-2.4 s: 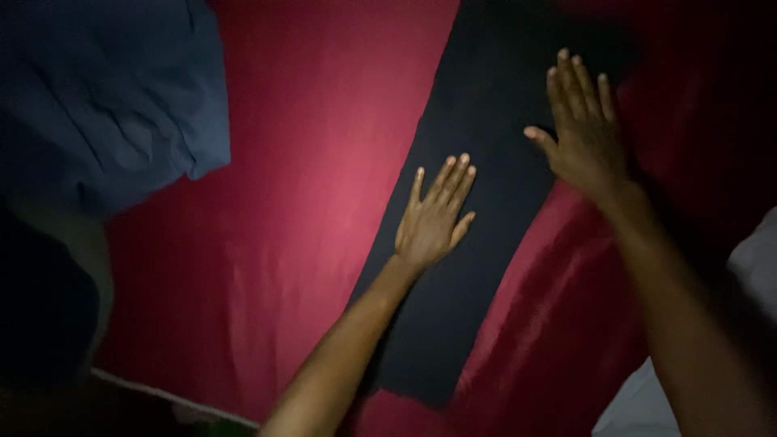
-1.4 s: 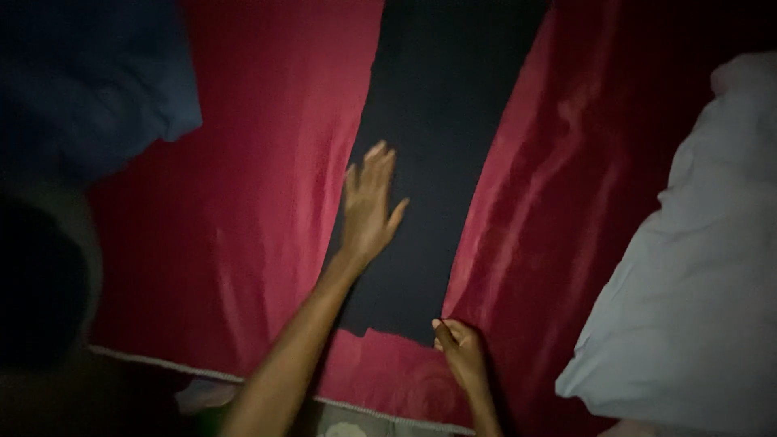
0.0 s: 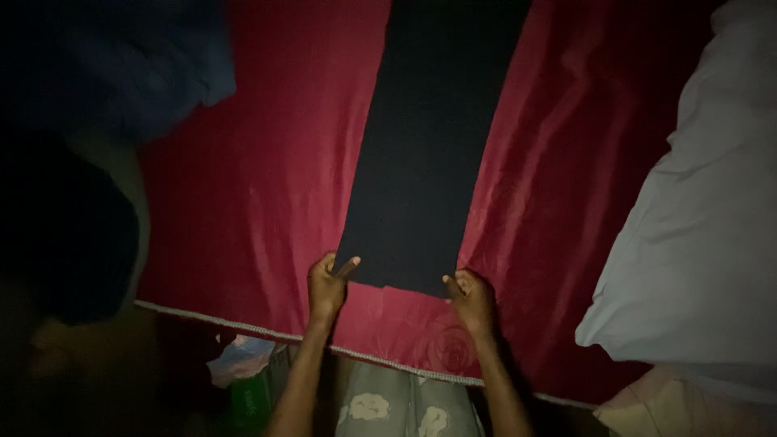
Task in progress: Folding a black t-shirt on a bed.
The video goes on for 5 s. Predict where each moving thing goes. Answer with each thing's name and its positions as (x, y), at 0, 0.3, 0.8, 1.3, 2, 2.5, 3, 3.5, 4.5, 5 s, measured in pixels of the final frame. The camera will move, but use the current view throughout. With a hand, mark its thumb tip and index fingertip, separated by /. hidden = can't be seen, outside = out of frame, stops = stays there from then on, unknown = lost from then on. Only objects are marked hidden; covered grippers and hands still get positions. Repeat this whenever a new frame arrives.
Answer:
black t-shirt: (431, 115) (429, 123) (430, 132) (420, 160) (426, 145) (442, 86) (440, 106) (434, 117) (442, 115) (440, 117)
left hand: (360, 259)/(352, 263) (354, 271)/(351, 279) (363, 276)/(361, 266) (358, 332)/(356, 329) (346, 290)/(350, 265) (386, 68)/(383, 66) (366, 228)/(379, 219) (387, 246)/(379, 214) (379, 224)/(377, 219) (376, 229)/(376, 226)
right hand: (445, 279)/(450, 287) (443, 291)/(454, 305) (436, 288)/(449, 297) (436, 340)/(441, 340) (469, 304)/(460, 279) (501, 105)/(508, 119) (485, 226)/(485, 216) (470, 238)/(478, 220) (433, 237)/(430, 226) (473, 238)/(474, 233)

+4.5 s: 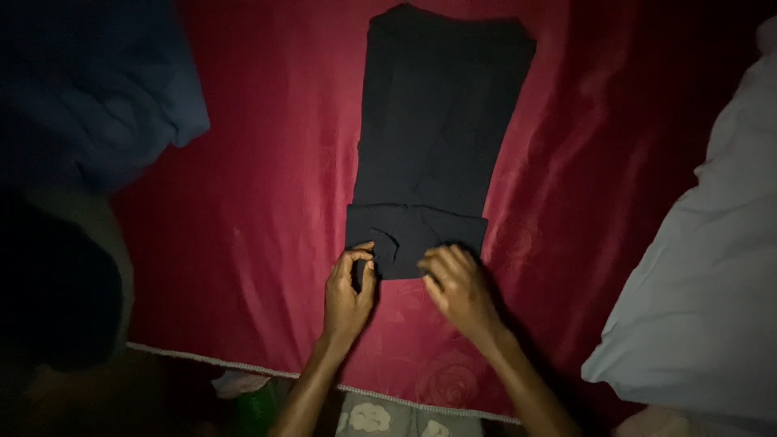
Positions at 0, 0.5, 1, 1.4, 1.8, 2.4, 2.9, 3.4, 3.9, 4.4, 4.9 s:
black t-shirt: (431, 146) (429, 148) (430, 142) (430, 131) (435, 124) (434, 114) (434, 115) (432, 112) (436, 111) (434, 118) (434, 119)
left hand: (370, 264)/(368, 259) (368, 271)/(368, 266) (399, 286)/(398, 271) (406, 263)/(405, 239) (396, 211)/(405, 200) (434, 80)/(437, 62) (402, 185)/(432, 118) (384, 85)/(391, 76) (425, 99)/(431, 73) (399, 137)/(429, 130) (402, 147)/(419, 139)
right hand: (427, 275)/(424, 264) (469, 273)/(470, 267) (464, 269)/(469, 262) (459, 258)/(472, 238) (482, 223)/(474, 202) (490, 106)/(490, 100) (492, 109)/(499, 97) (489, 102)/(493, 96) (487, 100)/(493, 57) (497, 134)/(496, 119) (490, 136)/(488, 122)

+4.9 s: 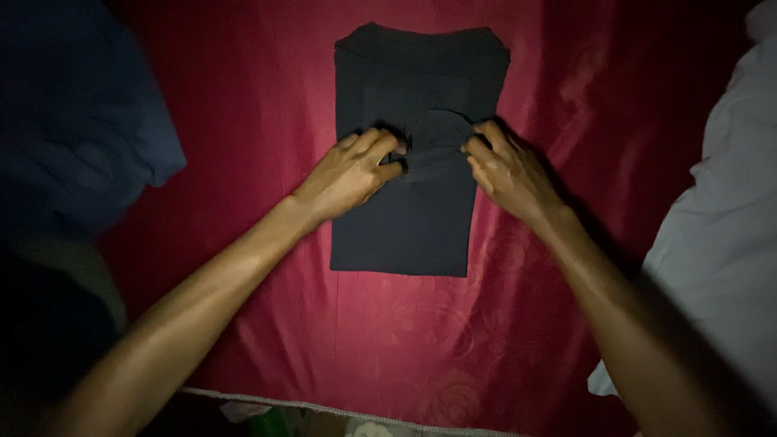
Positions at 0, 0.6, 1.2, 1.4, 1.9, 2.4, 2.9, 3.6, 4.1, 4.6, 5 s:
black t-shirt: (413, 151) (413, 151) (411, 153) (411, 152) (411, 147) (415, 149) (417, 128) (417, 122) (416, 157) stops
left hand: (383, 180)/(399, 171) (370, 161)/(372, 144) (343, 188)/(362, 173) (339, 176)/(346, 164) (356, 128)/(345, 114) (399, 136)/(396, 106) (393, 38)/(386, 31) (341, 57)/(332, 20) (432, 177)/(435, 124) (409, 238)/(405, 185) (345, 227)/(317, 200)
right hand: (469, 163)/(466, 149) (463, 158)/(468, 148) (465, 176)/(472, 172) (468, 169)/(478, 166) (468, 135)/(481, 116) (456, 131)/(459, 122) (479, 44)/(483, 26) (492, 84)/(501, 73) (494, 101)/(502, 93) (441, 210)/(467, 166) (472, 212)/(476, 196)

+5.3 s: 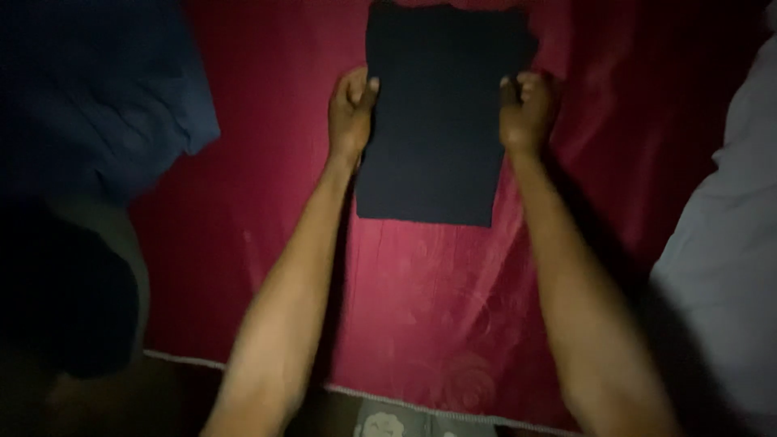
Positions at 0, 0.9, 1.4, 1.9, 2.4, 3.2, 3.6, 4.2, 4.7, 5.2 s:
black t-shirt: (437, 115) (438, 110) (443, 115) (443, 115) (443, 115) (426, 173) (417, 278) (411, 306) (413, 301) (421, 254)
left hand: (378, 80)/(369, 66) (387, 46)/(381, 63) (384, 64)/(366, 47) (448, 117)/(425, 59) (434, 118)/(418, 66) (371, 228)/(352, 234) (367, 331)/(355, 328) (341, 382)/(363, 360) (350, 367)/(360, 351) (362, 240)/(362, 233)
right hand: (510, 81)/(516, 78) (519, 65)/(521, 82) (506, 83)/(523, 81) (479, 105)/(529, 61) (469, 114)/(505, 71) (456, 248)/(468, 263) (450, 348)/(455, 337) (474, 384)/(463, 357) (471, 388)/(474, 379) (485, 251)/(487, 252)

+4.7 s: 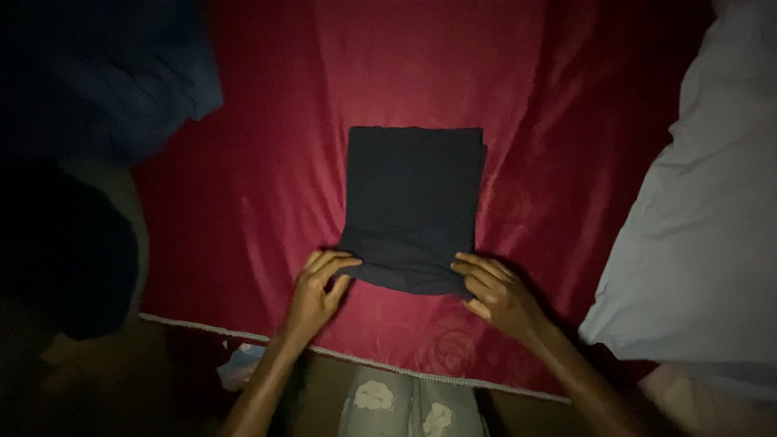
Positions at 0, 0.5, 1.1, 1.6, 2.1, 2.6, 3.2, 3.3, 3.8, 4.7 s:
black t-shirt: (410, 209) (418, 158) (422, 145) (426, 143) (424, 150) (429, 160) (423, 150) (421, 149) (422, 199) (424, 191)
left hand: (349, 276)/(358, 261) (358, 148)/(358, 145) (371, 125)/(350, 97) (368, 128)/(354, 90) (422, 158)/(395, 109) (380, 142)/(337, 119) (377, 125)/(379, 127) (376, 128)/(379, 124) (365, 243)/(379, 230) (417, 202)/(402, 156)
right hand: (467, 297)/(470, 288) (484, 157)/(486, 162) (479, 140)/(483, 155) (487, 145)/(493, 151) (442, 154)/(468, 108) (504, 145)/(510, 154) (491, 104)/(489, 122) (481, 109)/(485, 114) (481, 243)/(475, 225) (433, 221)/(450, 179)

